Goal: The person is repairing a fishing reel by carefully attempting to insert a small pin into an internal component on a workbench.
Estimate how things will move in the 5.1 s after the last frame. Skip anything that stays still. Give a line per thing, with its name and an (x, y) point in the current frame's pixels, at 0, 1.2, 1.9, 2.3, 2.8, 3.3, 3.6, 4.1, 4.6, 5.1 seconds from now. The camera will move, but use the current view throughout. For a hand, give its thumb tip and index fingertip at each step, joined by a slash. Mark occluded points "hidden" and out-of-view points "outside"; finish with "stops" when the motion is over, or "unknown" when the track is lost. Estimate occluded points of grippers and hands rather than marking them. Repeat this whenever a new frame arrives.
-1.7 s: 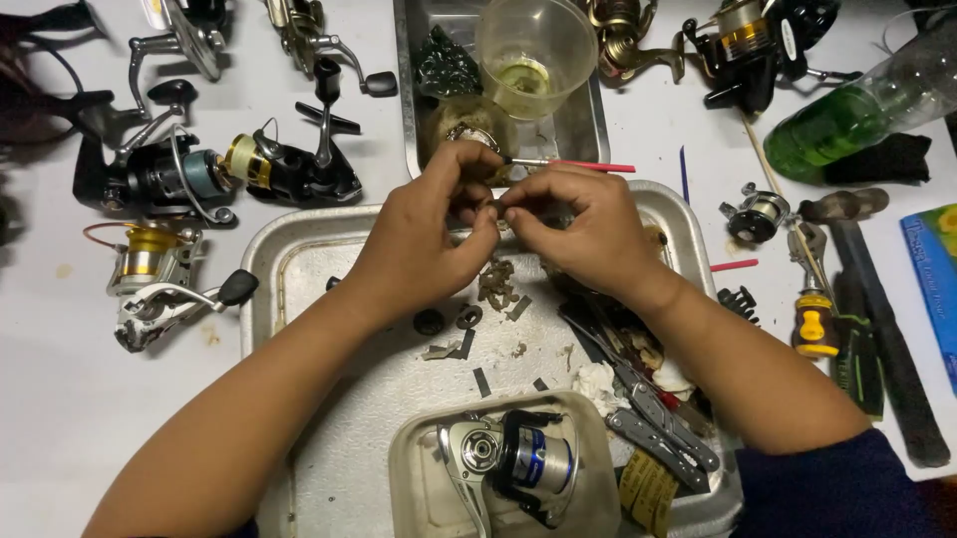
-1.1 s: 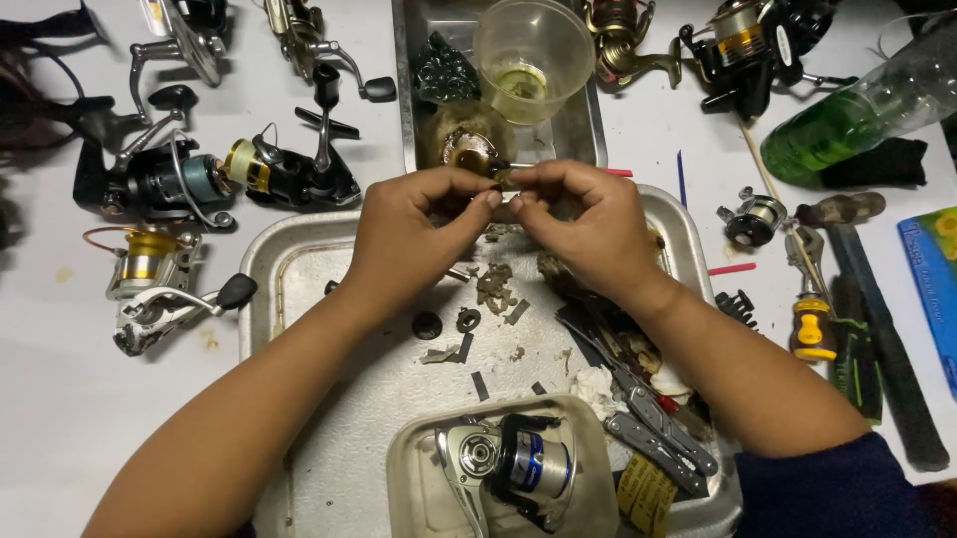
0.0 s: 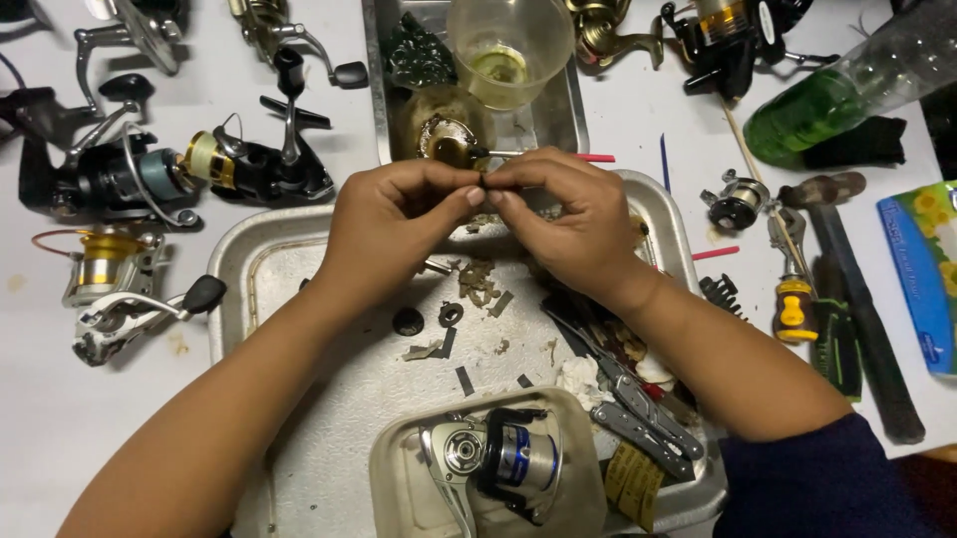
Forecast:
left hand: (475, 196)/(481, 178) (482, 203)/(478, 187) (480, 202)/(478, 198) (477, 192)/(480, 194) (476, 192)/(479, 194) (476, 189)/(479, 194) (476, 189)/(479, 193) (472, 186)/(474, 190) stops
right hand: (492, 188)/(485, 184) (495, 189)/(489, 181) (491, 195)/(489, 188) (486, 196)/(488, 192) (494, 185)/(494, 184) (486, 191)/(490, 182) (479, 198)/(488, 191) (475, 193)/(485, 189) (476, 197)/(485, 191) (481, 207)/(477, 201)

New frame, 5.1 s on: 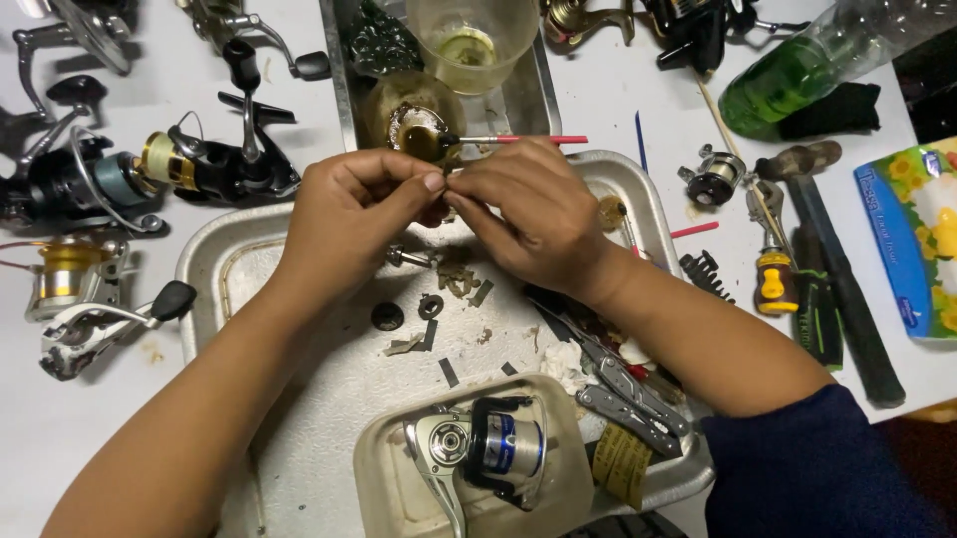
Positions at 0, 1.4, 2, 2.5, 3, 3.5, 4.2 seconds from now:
right hand: (451, 197)/(445, 192) (450, 190)/(455, 173) (446, 192)/(453, 181) stops

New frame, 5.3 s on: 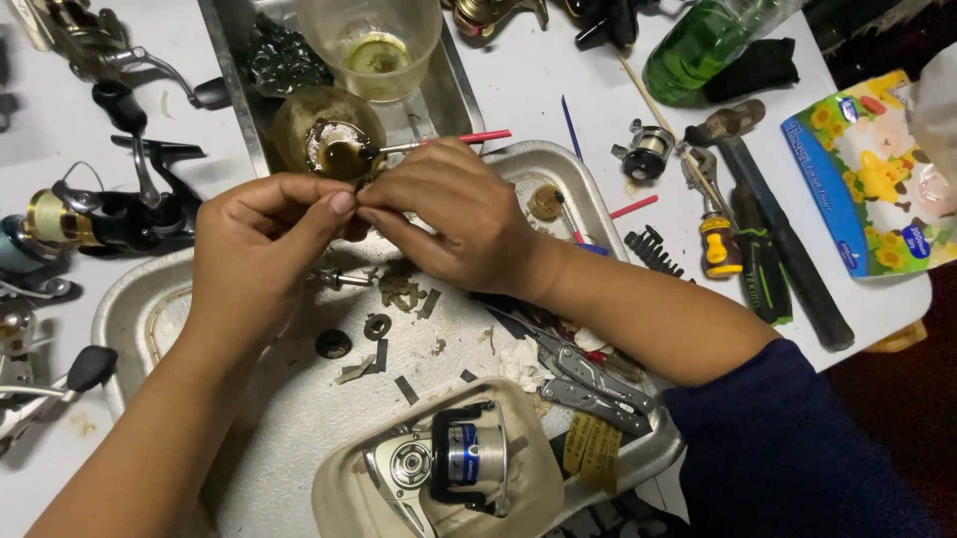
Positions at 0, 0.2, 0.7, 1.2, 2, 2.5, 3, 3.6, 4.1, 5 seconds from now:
small dark ring-shaped reel component: (357, 193) (359, 193) (361, 187) (368, 205) (372, 181) (368, 187) (366, 182) (372, 180) (370, 182) (361, 187)
left hand: (349, 200)/(354, 197) (349, 202)/(353, 199) (352, 201)/(356, 198) (369, 214)/(368, 220) (356, 191)/(366, 186) (357, 198)/(370, 192) (354, 192)/(367, 187) stops
right hand: (361, 219)/(365, 207) (362, 217)/(363, 207) (364, 197)/(370, 182) (375, 211)/(368, 201) (378, 194)/(383, 190) (373, 196)/(375, 194) (371, 193)/(374, 190) (380, 194)/(382, 191) (378, 200)/(378, 198) (366, 202)/(363, 197)

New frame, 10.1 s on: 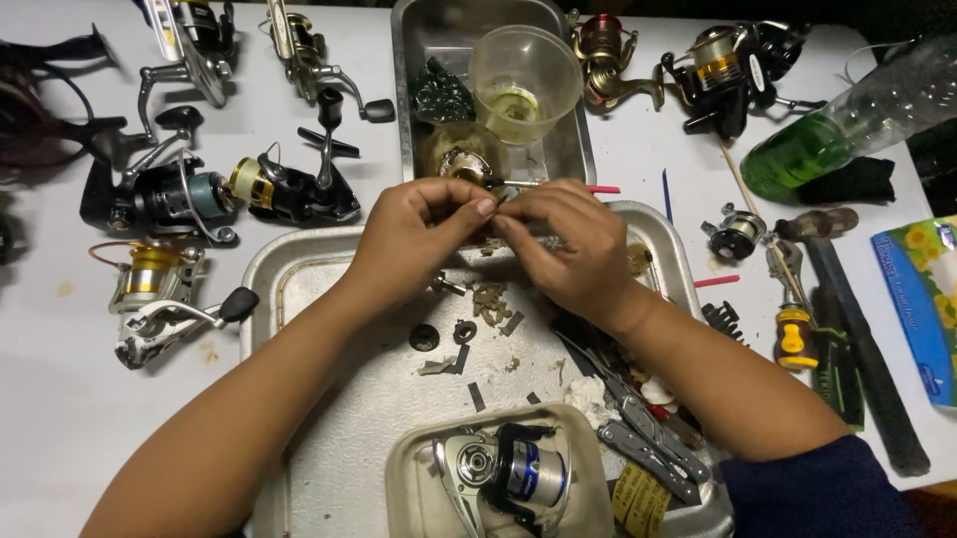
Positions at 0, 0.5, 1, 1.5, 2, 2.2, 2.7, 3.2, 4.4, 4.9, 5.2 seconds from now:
small dark ring-shaped reel component: (499, 202) (498, 202) (496, 202) (503, 198) (504, 208) (510, 207) (520, 196) (500, 210) (511, 191) (518, 189) (523, 188)
left hand: (492, 209)/(497, 204) (493, 208)/(498, 209) (491, 210)/(496, 206) (495, 214)/(499, 202) (483, 214)/(492, 199) (478, 211)/(485, 196) (483, 216)/(485, 202) (484, 218)/(490, 202) (495, 219)/(506, 192) (504, 232)/(515, 192) (511, 242)/(518, 187)
right hand: (499, 219)/(498, 216) (499, 218)/(501, 214) (499, 218)/(498, 211) (505, 207)/(505, 201) (500, 214)/(502, 207) (509, 212)/(510, 204) (517, 206)/(527, 197) (497, 214)/(501, 204) (512, 198)/(513, 196) (521, 196)/(520, 194) (515, 201)/(516, 198)

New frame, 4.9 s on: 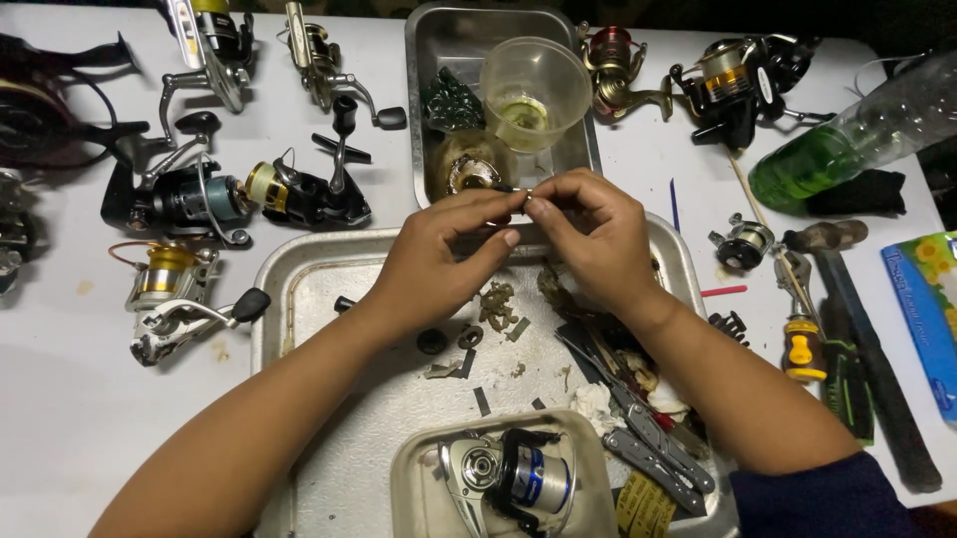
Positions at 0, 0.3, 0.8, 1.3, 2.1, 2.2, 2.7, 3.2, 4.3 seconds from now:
left hand: (515, 237)/(526, 197) (522, 247)/(530, 192) (515, 246)/(522, 191) (527, 258)/(532, 195) (528, 261)/(530, 188) (529, 266)/(531, 190) (523, 255)/(530, 185) (526, 256)/(530, 179) (520, 250)/(522, 188)

